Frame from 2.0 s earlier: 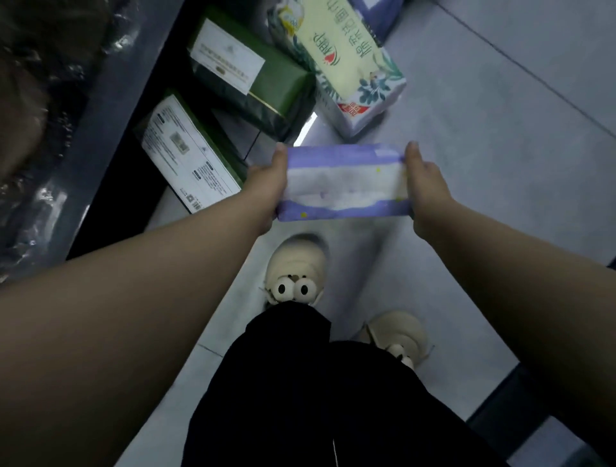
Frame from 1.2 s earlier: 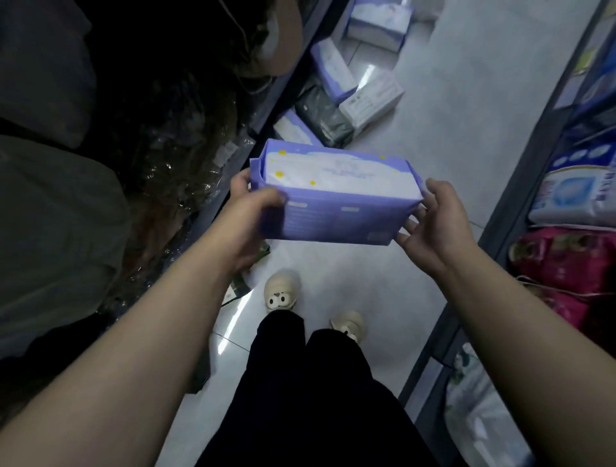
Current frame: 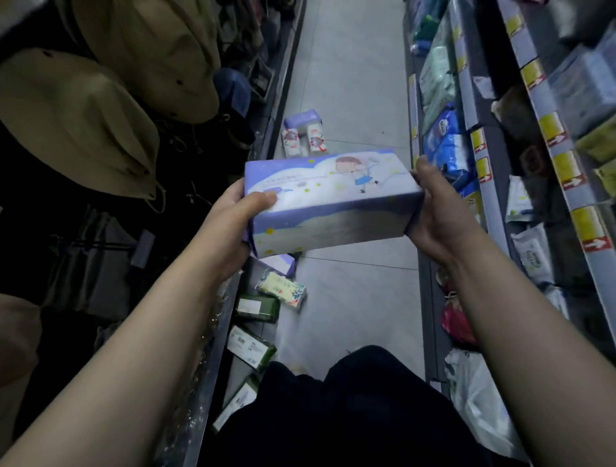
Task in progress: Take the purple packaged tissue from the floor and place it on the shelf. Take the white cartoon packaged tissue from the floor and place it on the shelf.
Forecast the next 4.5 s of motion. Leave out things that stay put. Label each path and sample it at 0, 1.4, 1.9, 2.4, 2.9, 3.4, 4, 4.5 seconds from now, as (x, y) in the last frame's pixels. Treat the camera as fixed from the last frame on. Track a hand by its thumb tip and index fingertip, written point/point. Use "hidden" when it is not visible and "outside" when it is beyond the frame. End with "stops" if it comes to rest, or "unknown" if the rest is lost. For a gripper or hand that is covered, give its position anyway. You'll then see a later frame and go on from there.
purple cartoon tissue pack: (332, 201) outside hidden hidden hidden hidden hidden hidden
left hand: (275, 200)/(280, 182) outside unknown
right hand: (410, 160)/(382, 170) outside unknown

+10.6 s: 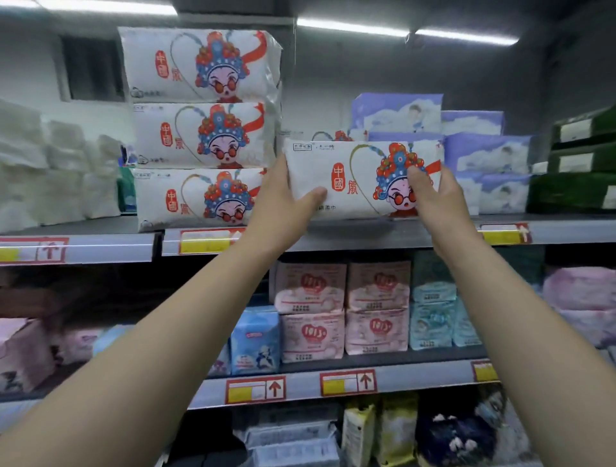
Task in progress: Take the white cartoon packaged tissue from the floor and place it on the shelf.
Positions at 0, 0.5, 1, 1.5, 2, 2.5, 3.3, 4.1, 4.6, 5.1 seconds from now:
white opera-cartoon tissue pack: (364, 179) (346, 191) (337, 200) stops
left hand: (322, 185)/(305, 154) (310, 200)/(293, 157) (283, 232)/(267, 194) outside unknown
right hand: (411, 164)/(413, 159) (362, 196)/(384, 182) (298, 235)/(311, 192) outside unknown

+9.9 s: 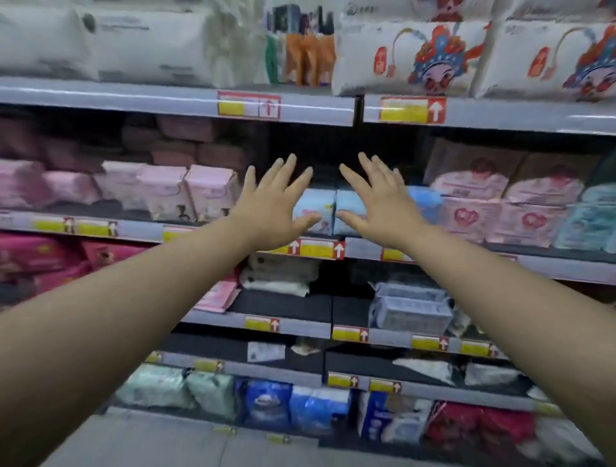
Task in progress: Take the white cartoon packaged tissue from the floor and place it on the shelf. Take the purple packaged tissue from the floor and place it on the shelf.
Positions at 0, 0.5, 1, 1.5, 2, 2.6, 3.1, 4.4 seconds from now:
left hand: (320, 211)/(310, 164) (86, 353)/(62, 314) outside outside outside outside outside outside
right hand: (337, 209)/(344, 161) (129, 338)/(128, 292) outside outside outside outside outside (51, 379)/(60, 368)

